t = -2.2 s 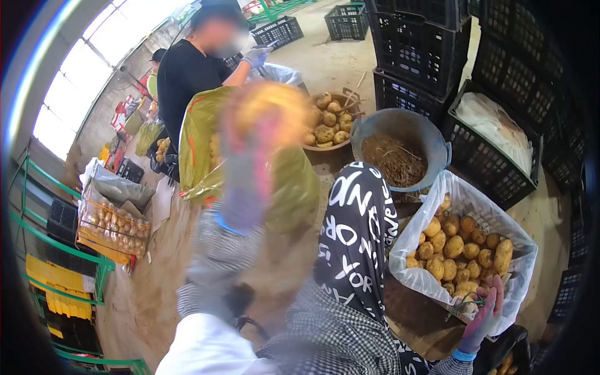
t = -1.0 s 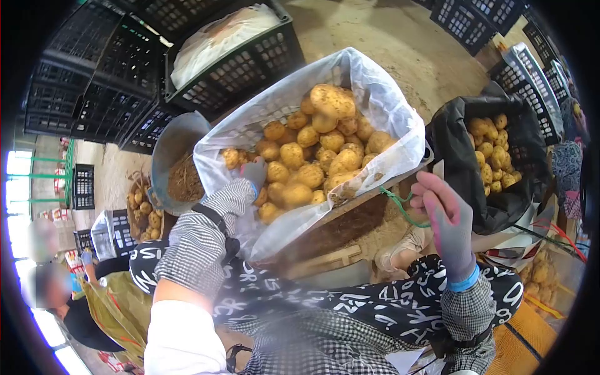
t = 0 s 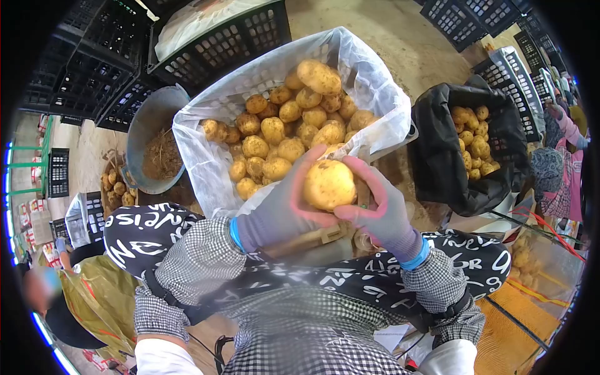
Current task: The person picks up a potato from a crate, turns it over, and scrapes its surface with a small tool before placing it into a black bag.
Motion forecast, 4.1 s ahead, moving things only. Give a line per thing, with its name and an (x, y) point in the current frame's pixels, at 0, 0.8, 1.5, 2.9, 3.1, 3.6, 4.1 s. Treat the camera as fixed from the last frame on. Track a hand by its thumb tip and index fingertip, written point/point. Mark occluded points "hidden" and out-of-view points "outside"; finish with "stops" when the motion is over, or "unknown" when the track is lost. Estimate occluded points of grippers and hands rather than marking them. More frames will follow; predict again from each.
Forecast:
smooth yellow potato: (329, 185) (338, 182) (345, 176) (454, 135) (479, 131) (460, 131) (460, 131)
speckled yellow potato: (277, 168) (277, 168) (277, 168) (277, 168) (277, 168) (290, 164) (323, 184)
small scraper with green cord: hidden (347, 209) hidden (437, 163) (472, 159) hidden hidden
left hand: (341, 223)/(328, 152) (332, 198)/(338, 178) (319, 189)/(318, 163) (254, 151)/(252, 137) (250, 183)/(252, 171) (295, 158)/(288, 157) (315, 162)/(323, 163)
right hand: (340, 209)/(348, 161) (348, 183)/(331, 175) (345, 197)/(353, 148) (466, 139)/(449, 128) (487, 152)/(485, 140) (376, 166)/(377, 140) (326, 197)/(329, 167)

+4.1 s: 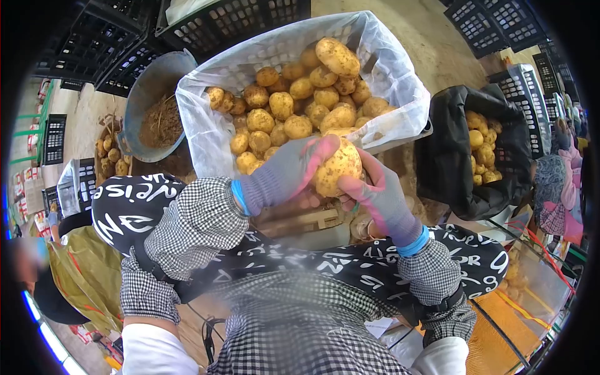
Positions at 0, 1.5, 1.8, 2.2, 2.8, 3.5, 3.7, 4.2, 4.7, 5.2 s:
speckled yellow potato: (337, 167) (355, 152) (359, 153) (366, 164) (352, 169) (354, 161) (353, 157) (350, 156) (352, 167) (383, 145)
left hand: (335, 143)/(339, 145) (343, 187)/(347, 114) (339, 189)/(359, 142) (351, 195)/(362, 127) (345, 189)/(356, 165) (357, 194)/(354, 131) (354, 194)/(352, 127) (348, 197)/(343, 120) (340, 203)/(352, 134) (258, 63)/(273, 51)
right hand: (342, 182)/(344, 150) (354, 193)/(375, 125) (357, 192)/(373, 128) (354, 193)/(379, 133) (328, 205)/(350, 147) (357, 178)/(375, 132) (356, 184)/(377, 126) (356, 196)/(378, 127) (379, 153)/(365, 133) (419, 128)/(375, 119)

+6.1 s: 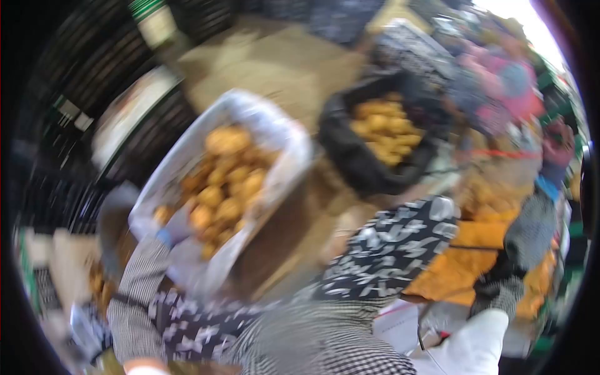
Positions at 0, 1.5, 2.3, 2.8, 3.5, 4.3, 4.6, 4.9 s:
small yellow potato: hidden (247, 216) (254, 227) (362, 132) hidden hidden hidden hidden
rounded yellow potato: (228, 207) (228, 207) (228, 207) (228, 207) (228, 209) (243, 221) (243, 228) (239, 229)
small scraper with green cord: hidden hidden hidden (351, 158) hidden hidden hidden (250, 210)
left hand: (207, 231)/(199, 201) (241, 228)/(242, 201) (258, 242)/(254, 211) (208, 228)/(202, 226) (222, 213)/(230, 195) (231, 221)/(252, 215) (232, 219)/(249, 214) (222, 216)/(246, 217)
right hand: (539, 103)/(542, 99) (257, 237)/(249, 192) (263, 227)/(255, 210) (365, 135)/(366, 127) (267, 211)/(267, 182) (247, 215)/(246, 201) (247, 228)/(245, 204) (255, 203)/(250, 196)

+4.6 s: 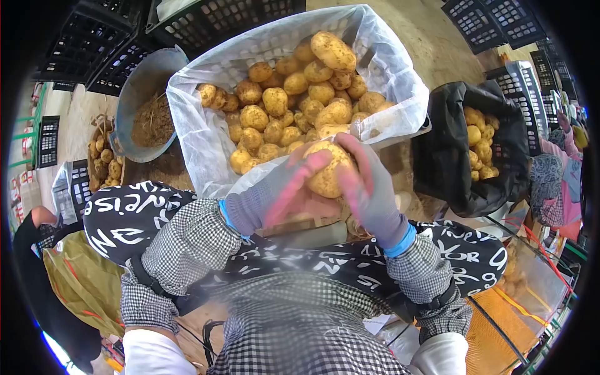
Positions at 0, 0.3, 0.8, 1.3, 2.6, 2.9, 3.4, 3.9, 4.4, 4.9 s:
rounded yellow potato: (329, 169) (322, 167) (308, 153) (315, 162) (333, 159) (333, 164) (333, 162) (364, 156) hidden hidden
large oblong potato: (337, 130) (337, 130) (337, 130) (337, 130) (337, 130) (337, 130) (337, 130) (337, 130) (332, 111) (322, 76)
small scraper with green cord: hidden (350, 151) (346, 171) (342, 182) hidden hidden hidden hidden hidden hidden
left hand: (327, 151)/(341, 153) (309, 138)/(335, 155) (286, 123)/(324, 138) (298, 129)/(318, 145) (342, 182)/(341, 129) (332, 156)/(335, 129) (343, 187)/(339, 135) (302, 113)/(315, 101) (342, 124)/(335, 100) (311, 60)/(312, 48)
right hand: (336, 172)/(344, 138) (366, 148)/(355, 132) (362, 191)/(343, 194) (357, 202)/(340, 205) (361, 157)/(347, 145) (344, 188)/(350, 135) (329, 190)/(350, 134) (361, 169)/(366, 137) unknown

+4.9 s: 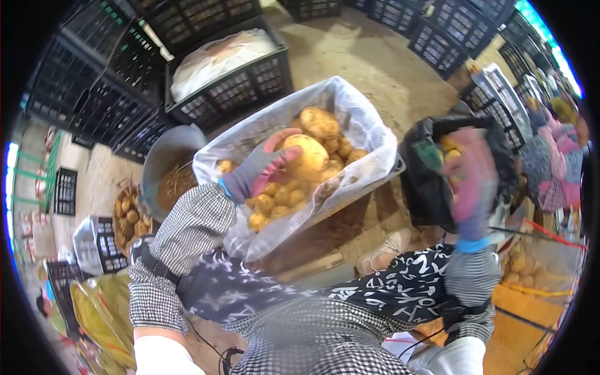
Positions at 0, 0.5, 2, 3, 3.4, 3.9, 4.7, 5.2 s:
large oblong potato: (305, 156) (328, 208) (332, 218) (331, 209) (332, 209) (320, 200) (84, 332) hidden
small scraper with green cord: hidden hidden (355, 217) hidden hidden hidden hidden (374, 176)
left hand: (297, 146)/(298, 134) (327, 235)/(319, 181) (316, 202)/(328, 202) (322, 215)/(320, 185) (318, 204)/(318, 186) (320, 219)/(308, 179) (91, 331)/(79, 335) (68, 283)/(58, 278)
right hand: (471, 154)/(467, 134) (350, 198)/(342, 186) (336, 228)/(338, 197) (335, 229)/(346, 186) (336, 230)/(346, 186) (328, 211)/(332, 181) (321, 143)/(313, 129) (378, 161)/(371, 143)

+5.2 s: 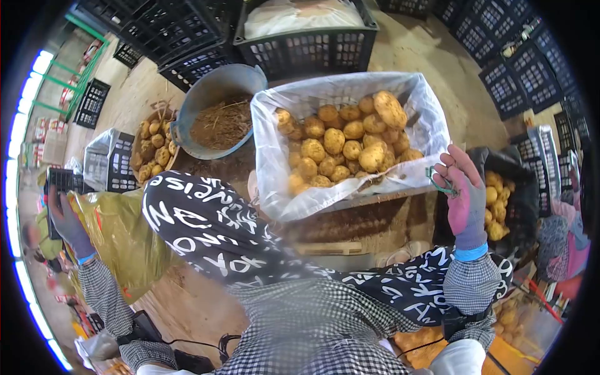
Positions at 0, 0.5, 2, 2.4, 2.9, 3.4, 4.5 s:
mud-patched oblong potato: (373, 156) (374, 149) (384, 205) (389, 190) (388, 190) (383, 188) (382, 190)
small scraper with green cord: (444, 181) (453, 190) hidden hidden (382, 216) hidden hidden
left hand: (61, 194)/(52, 186) (382, 163)/(369, 136) (381, 185)/(377, 191) (390, 184)/(378, 169) (378, 159)/(383, 169) (378, 161)/(396, 174) (379, 170)/(390, 173)
right hand: (456, 168)/(452, 149) (467, 204)/(467, 186) (383, 212)/(391, 189) (391, 203)/(399, 183) (403, 194)/(398, 178) (406, 192)/(408, 171) (398, 192)/(394, 175)

